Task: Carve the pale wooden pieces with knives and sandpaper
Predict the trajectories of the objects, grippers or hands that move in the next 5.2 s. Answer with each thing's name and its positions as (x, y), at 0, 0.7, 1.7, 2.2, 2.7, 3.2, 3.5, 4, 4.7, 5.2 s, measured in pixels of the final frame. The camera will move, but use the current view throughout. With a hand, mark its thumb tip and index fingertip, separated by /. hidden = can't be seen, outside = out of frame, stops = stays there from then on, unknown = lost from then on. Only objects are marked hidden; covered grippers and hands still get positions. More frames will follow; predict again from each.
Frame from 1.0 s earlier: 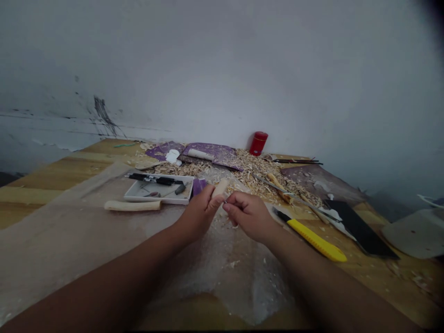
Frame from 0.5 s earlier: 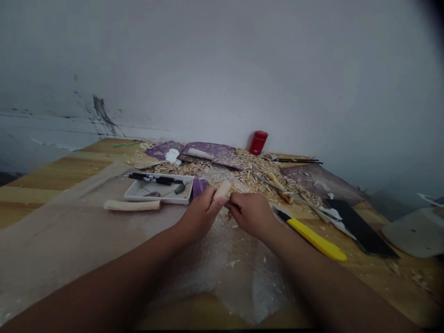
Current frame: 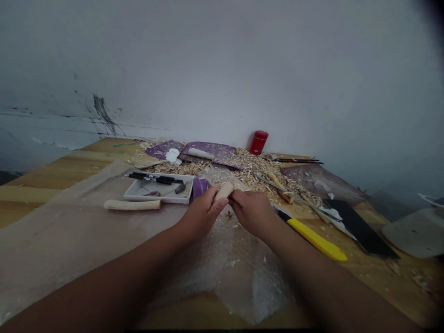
right hand: (229, 201)/(231, 203) (228, 208)/(235, 219) (228, 205)/(230, 211) (228, 203)/(228, 213) (232, 198)/(230, 201) (230, 204)/(233, 215) (228, 201)/(229, 210) (228, 201)/(228, 204) (228, 202)/(232, 212) (230, 201)/(228, 205)

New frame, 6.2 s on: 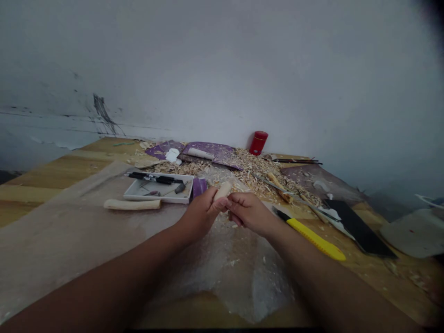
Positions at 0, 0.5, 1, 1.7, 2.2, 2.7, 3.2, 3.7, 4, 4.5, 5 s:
small thin metal carving tool: hidden hidden (228, 198) (221, 207) (216, 214) hidden hidden hidden hidden (228, 203) hidden
left hand: (227, 197)/(222, 206) (227, 199)/(222, 204) (226, 198)/(222, 205) (227, 198)/(222, 205) (221, 193)/(214, 201) (227, 199)/(223, 206) stops
right hand: (225, 203)/(227, 214) (230, 199)/(229, 203) (231, 198)/(229, 210) (234, 194)/(232, 195) (221, 216)/(220, 223) (233, 199)/(230, 199) (227, 204)/(232, 216) (228, 198)/(229, 207) (234, 195)/(231, 195) (227, 209)/(229, 209) (229, 209)/(234, 220)

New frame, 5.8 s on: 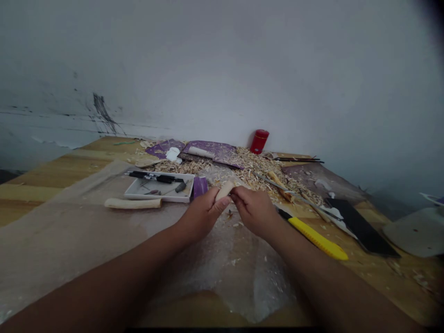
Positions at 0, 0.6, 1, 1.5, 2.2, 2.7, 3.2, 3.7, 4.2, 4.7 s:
right hand: (234, 198)/(229, 199) (230, 206)/(233, 212) (228, 202)/(231, 213) (236, 194)/(231, 193) (230, 204)/(232, 215) (235, 194)/(233, 199) (227, 205)/(231, 211) (233, 200)/(233, 205) (232, 199)/(231, 202) (231, 198)/(233, 210)

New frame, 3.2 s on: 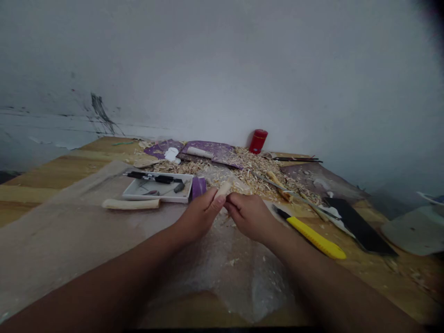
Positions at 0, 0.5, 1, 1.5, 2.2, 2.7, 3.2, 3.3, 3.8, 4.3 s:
left hand: (225, 197)/(221, 207) (226, 198)/(223, 204) (227, 199)/(224, 204) (226, 196)/(223, 204) (227, 198)/(226, 199) (228, 201)/(228, 196) (228, 200)/(227, 195) (228, 200)/(227, 196) stops

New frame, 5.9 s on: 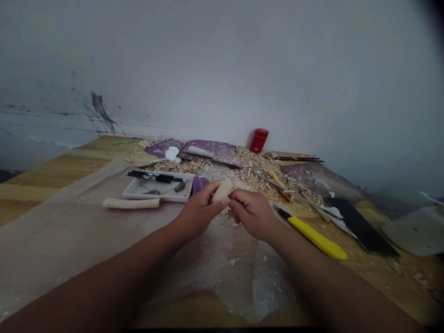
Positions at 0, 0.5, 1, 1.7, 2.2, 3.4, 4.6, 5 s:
pale wooden piece: (223, 191) (223, 192) (223, 192) (223, 191) (217, 185) (214, 184) (222, 191) (223, 190)
left hand: (229, 198)/(228, 196) (229, 200)/(226, 201) (229, 201)/(227, 199) (229, 201)/(226, 202) (222, 190)/(221, 194) (219, 186)/(217, 194) (227, 197)/(224, 203) (228, 197)/(227, 202)
right hand: (229, 201)/(233, 215) (229, 204)/(231, 211) (228, 205)/(232, 213) (230, 203)/(235, 212) (231, 198)/(231, 207) (236, 199)/(233, 208) (229, 206)/(230, 210) (235, 193)/(231, 195)

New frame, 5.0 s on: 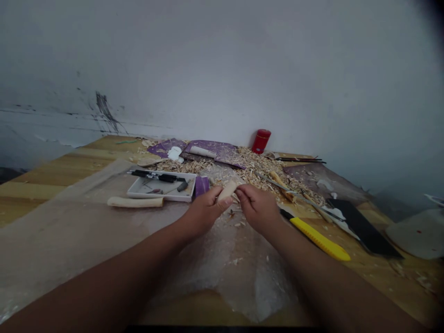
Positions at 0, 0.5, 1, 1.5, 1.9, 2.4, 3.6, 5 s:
right hand: (238, 193)/(234, 195) (229, 203)/(233, 211) (233, 199)/(234, 204) (236, 194)/(234, 198) (232, 202)/(233, 208) (235, 195)/(234, 200) (230, 205)/(233, 210) (232, 204)/(234, 208)

